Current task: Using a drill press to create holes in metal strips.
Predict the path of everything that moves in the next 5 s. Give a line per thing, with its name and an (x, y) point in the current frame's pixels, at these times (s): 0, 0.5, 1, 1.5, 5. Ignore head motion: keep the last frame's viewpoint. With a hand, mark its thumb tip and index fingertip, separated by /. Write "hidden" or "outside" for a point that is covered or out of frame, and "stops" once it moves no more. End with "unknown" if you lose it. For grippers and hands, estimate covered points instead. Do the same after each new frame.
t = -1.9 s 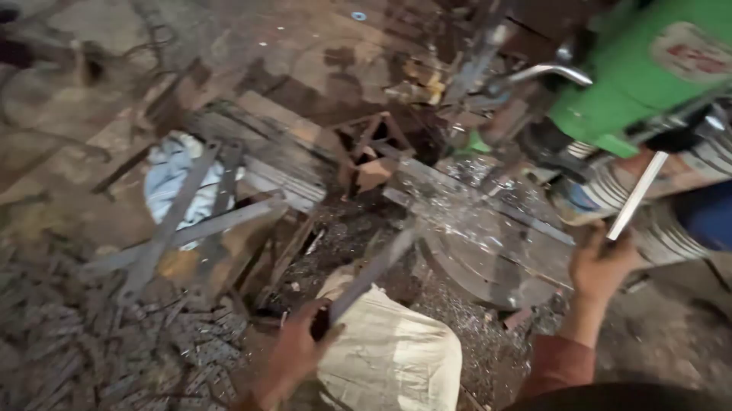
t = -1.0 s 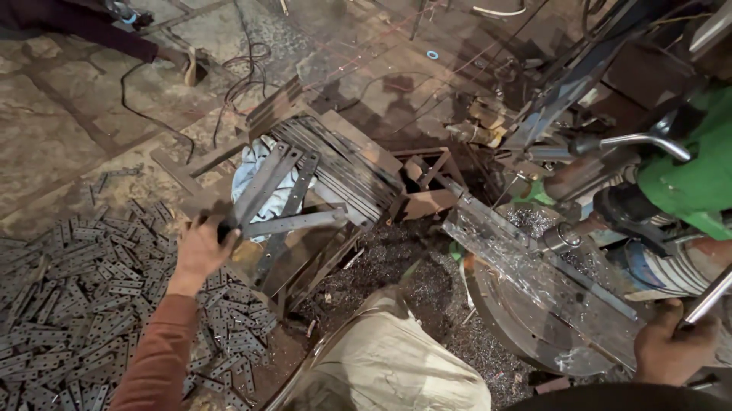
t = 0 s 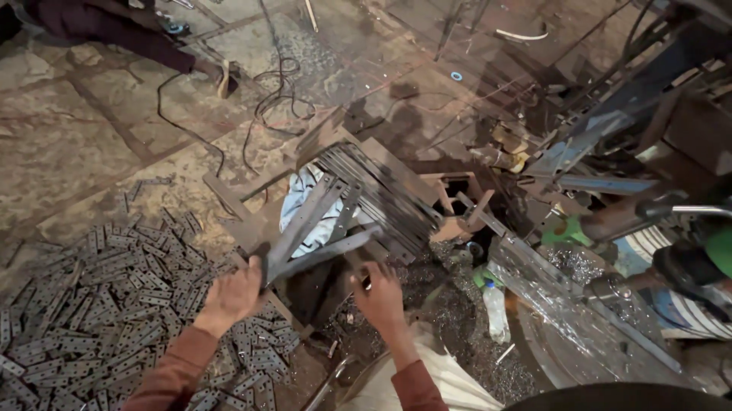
gray metal strip: (295, 228) (297, 235) (252, 232) (254, 224) (237, 238)
gray metal strip: (307, 228) (307, 229) (257, 224) (261, 220) (251, 226)
gray metal strip: (324, 253) (333, 236) (284, 217) (279, 219) (262, 224)
light blue rag: (311, 211) (311, 211) (338, 176) (396, 261) hidden
left hand: (263, 293)/(247, 254) (291, 311)/(288, 288) (280, 292)/(272, 284) (271, 283)/(248, 270) outside
right hand: (354, 277)/(362, 268) (329, 277)/(345, 247) (354, 191)/(358, 180) (419, 255)/(435, 244) unknown

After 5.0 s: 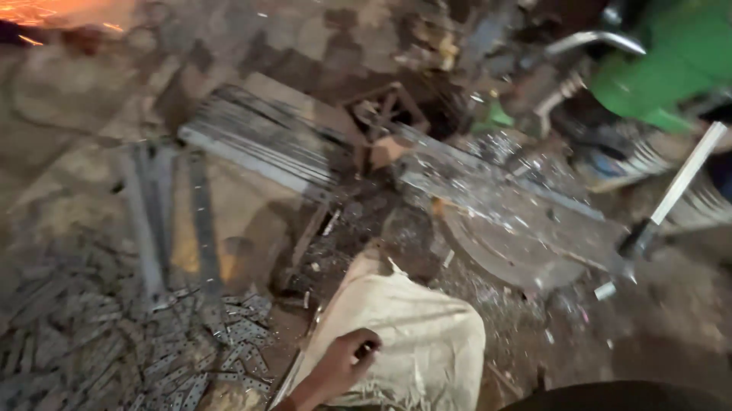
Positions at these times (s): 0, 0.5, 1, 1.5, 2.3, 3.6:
dark metal strip with a row of holes: (205, 234) (205, 234) (211, 238) (262, 222) (189, 238) (198, 256)
left hand: (378, 356)/(379, 348) (213, 311)/(195, 310) (261, 319)/(270, 312) (289, 330)/(284, 317) (221, 312)/(226, 327) (298, 244)/(305, 234)

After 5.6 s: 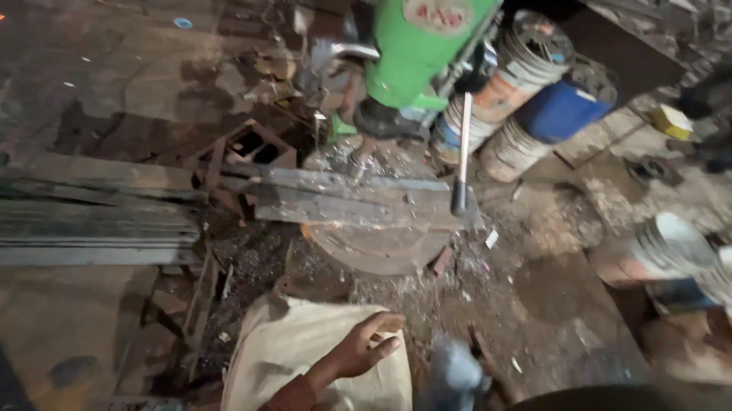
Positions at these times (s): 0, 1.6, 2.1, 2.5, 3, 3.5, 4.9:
gray metal strip with end holes: (315, 188) (315, 188) (308, 205) (308, 206) (309, 196) stops
left hand: (394, 339)/(400, 316) (343, 379)/(349, 371) (295, 207)/(296, 194) (299, 210)/(288, 197) (288, 200)/(280, 186) (275, 200)/(273, 193) (258, 179)/(266, 176)

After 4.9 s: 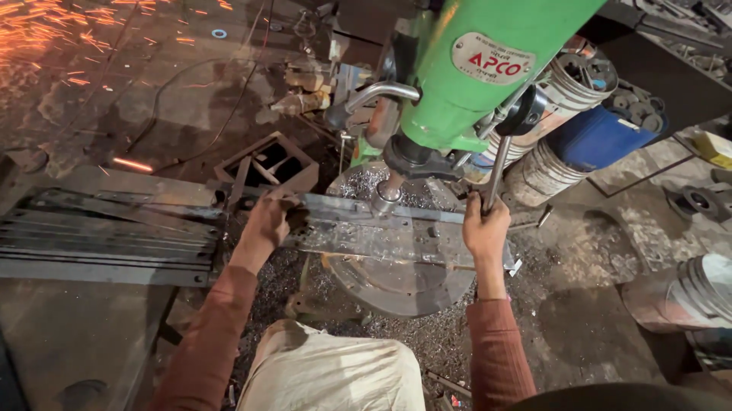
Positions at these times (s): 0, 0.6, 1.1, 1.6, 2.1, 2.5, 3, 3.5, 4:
left hand: (290, 195)/(298, 191) (288, 211)/(298, 206) (291, 223)/(301, 210) (315, 271)/(315, 251) (322, 214)/(317, 217) (316, 217)/(314, 217) (315, 216)/(314, 217) (308, 225)/(309, 218) (306, 228)/(302, 223)
right hand: (475, 193)/(475, 206) (476, 190)/(473, 199) (475, 189)/(473, 193) (474, 188)/(473, 194) (474, 185)/(474, 189) (475, 181)/(475, 187) (474, 179)/(474, 183) (473, 178)/(473, 179) (473, 176)/(474, 176)

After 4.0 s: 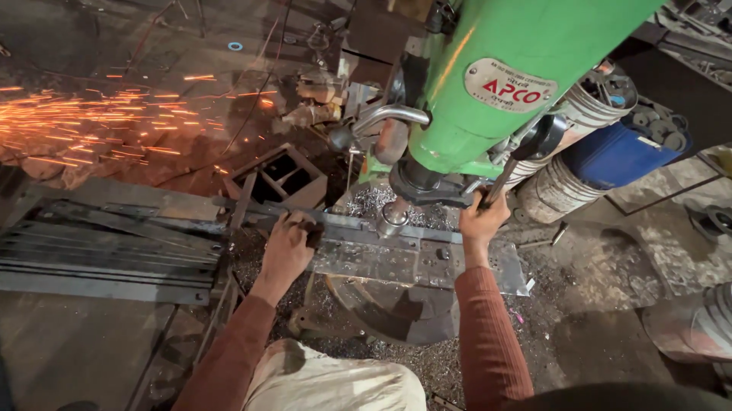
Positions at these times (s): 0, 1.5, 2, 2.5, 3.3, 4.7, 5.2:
gray metal strip with end holes: (343, 234) (354, 235) (359, 237) stops
drill press feed lever: (501, 183) (513, 209) (516, 209) (514, 208) (510, 201) (507, 195) (502, 196)
left hand: (309, 240)/(305, 235) (286, 233)/(301, 220) (312, 236)/(313, 237) (313, 237)/(314, 227) (316, 237)/(315, 229) (441, 396)/(439, 405) unknown
right hand: (480, 190)/(481, 190) (495, 235)/(499, 239) (496, 234)/(500, 237) (495, 232)/(499, 236) (490, 218)/(488, 224) (485, 210)/(485, 212) (482, 209)/(482, 212)

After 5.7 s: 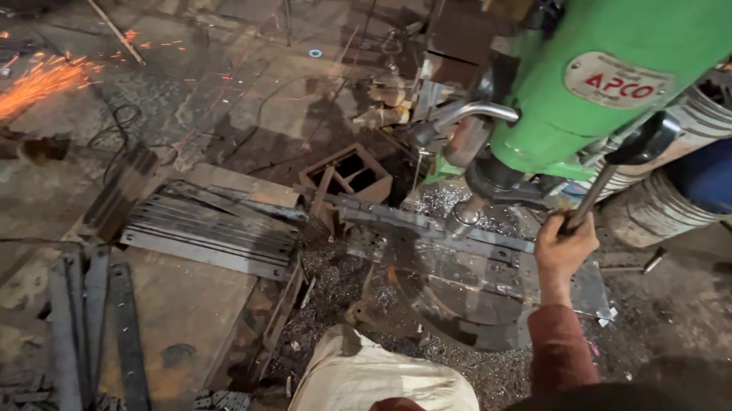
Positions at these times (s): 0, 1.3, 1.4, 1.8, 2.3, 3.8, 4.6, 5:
gray metal strip with end holes: (426, 233) (426, 234) (427, 233) (427, 237) (427, 237) (420, 232) (419, 268) (406, 284)
drill press feed lever: (589, 198) (587, 196) (588, 196) (588, 193) (589, 192) (601, 216) stops
left hand: (424, 403)/(415, 404) (382, 226)/(383, 217) (380, 227)/(382, 218) (378, 232)/(380, 228) (380, 234)/(378, 229) (373, 232)/(372, 221) (347, 286)/(357, 268) (341, 319)/(340, 307)
right hand: (563, 211)/(562, 220) (562, 206)/(564, 206) (561, 205)/(563, 206) (561, 204)/(564, 202) (562, 201)/(565, 199) (580, 244)/(583, 244) (577, 242)/(580, 246) (576, 240)/(580, 245)

